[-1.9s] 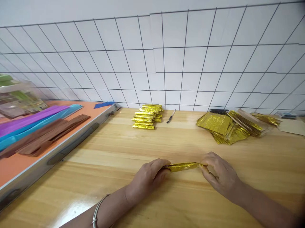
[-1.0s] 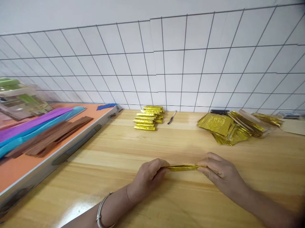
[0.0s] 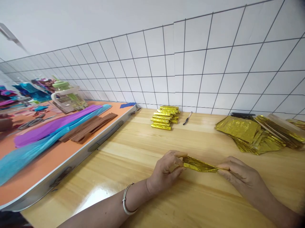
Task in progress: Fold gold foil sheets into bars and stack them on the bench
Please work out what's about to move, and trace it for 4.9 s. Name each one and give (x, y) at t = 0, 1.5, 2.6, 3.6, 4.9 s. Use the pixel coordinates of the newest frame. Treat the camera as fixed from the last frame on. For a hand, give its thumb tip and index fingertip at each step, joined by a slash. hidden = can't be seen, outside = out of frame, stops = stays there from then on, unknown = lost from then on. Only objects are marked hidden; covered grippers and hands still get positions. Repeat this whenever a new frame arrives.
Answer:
folded gold foil sheet: (199, 165) (200, 167) (199, 169) (200, 167) (199, 174)
left hand: (184, 167)/(184, 169) (182, 168)/(187, 170) (180, 169)/(186, 171) (180, 165)/(188, 163) (209, 224)/(201, 181)
right hand: (222, 172)/(217, 171) (227, 175)/(219, 169) (226, 176)/(217, 170) (224, 173)/(216, 170) (209, 186)/(200, 176)

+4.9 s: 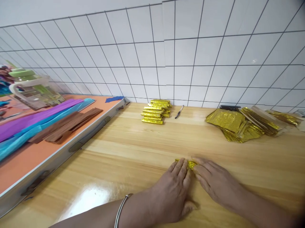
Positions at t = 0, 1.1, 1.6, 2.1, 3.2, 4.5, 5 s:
folded gold foil sheet: (191, 165) (200, 168) (200, 167) (201, 168) (199, 166) (189, 165) (188, 166)
left hand: (200, 209)/(193, 170) (194, 177)/(192, 176) (190, 176)/(193, 177) (196, 173)/(194, 173) (190, 176)/(196, 173) (186, 201)/(190, 170) (174, 190)/(182, 169)
right hand: (200, 175)/(192, 166) (220, 176)/(212, 167) (213, 168)/(210, 165) (212, 165)/(211, 167) (214, 170)/(212, 172) (195, 188)/(189, 163) (208, 189)/(200, 166)

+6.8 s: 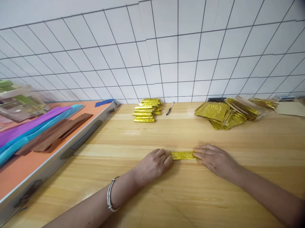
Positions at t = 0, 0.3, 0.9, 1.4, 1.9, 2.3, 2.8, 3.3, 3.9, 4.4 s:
folded gold foil sheet: (183, 155) (185, 150) (190, 154) (195, 151) (191, 150) (191, 150) (191, 146) (188, 148) (187, 149) (186, 154)
left hand: (170, 163)/(171, 161) (167, 152)/(169, 152) (175, 152)/(174, 155) (184, 148)/(180, 153) (183, 150)/(176, 147) (182, 150)/(178, 147) (179, 151)/(180, 153) (175, 152)/(177, 153) (175, 152)/(177, 154) (173, 158)/(175, 159)
right hand: (201, 160)/(193, 155) (204, 158)/(197, 154) (207, 152)/(208, 157) (207, 149)/(206, 152) (203, 151)/(202, 147) (205, 152)/(202, 148) (209, 153)/(206, 152) (209, 156)/(203, 155) (206, 155)/(203, 156) (204, 157)/(206, 162)

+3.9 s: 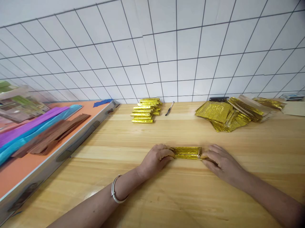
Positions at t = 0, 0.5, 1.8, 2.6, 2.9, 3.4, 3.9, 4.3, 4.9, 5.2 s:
folded gold foil sheet: (186, 153) (185, 158) (184, 157) (183, 157) (183, 156) (184, 156) (184, 155) (185, 157) (186, 168) (188, 158)
left hand: (173, 156)/(175, 158) (171, 162)/(173, 163) (169, 160)/(167, 161) (180, 177)/(185, 164) (181, 180)/(187, 164) (183, 184)/(190, 168) (188, 187)/(189, 167) (182, 186)/(184, 166) (183, 172)/(190, 161) (181, 155)/(194, 156)
right hand: (205, 160)/(202, 160) (203, 162)/(205, 167) (201, 159)/(206, 164) (202, 160)/(202, 162) (202, 160)/(200, 162) (203, 162)/(199, 163) (199, 172)/(188, 163) (208, 169)/(197, 166) (202, 181)/(189, 175) (205, 164)/(195, 151)

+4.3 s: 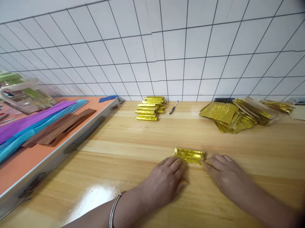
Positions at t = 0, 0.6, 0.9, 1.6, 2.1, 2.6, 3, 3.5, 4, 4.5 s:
folded gold foil sheet: (189, 156) (190, 167) (192, 157) stops
left hand: (186, 184)/(189, 164) (187, 170)/(194, 160) (185, 153)/(199, 156) (176, 166)/(180, 159) (176, 164)/(178, 166) (177, 165)/(179, 165) (176, 165)/(178, 165) (178, 162)/(179, 163) (177, 158)/(175, 162) (176, 158)/(175, 160)
right hand: (213, 169)/(202, 165) (208, 181)/(195, 174) (209, 164)/(200, 150) (210, 167)/(200, 152) (210, 161)/(202, 150) (210, 164)/(204, 160) (210, 164)/(205, 161) (209, 161)/(208, 163) (208, 158)/(210, 163) (207, 158)/(210, 161)

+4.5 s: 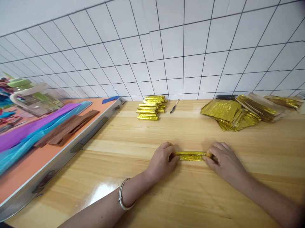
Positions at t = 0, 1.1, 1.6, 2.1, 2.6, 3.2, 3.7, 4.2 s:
right hand: (207, 157)/(211, 159) (209, 161)/(204, 160) (210, 158)/(204, 158) (206, 156)/(205, 155) (213, 161)/(206, 160) (214, 163)/(205, 161) (214, 160)/(208, 163) (208, 153)/(210, 157)

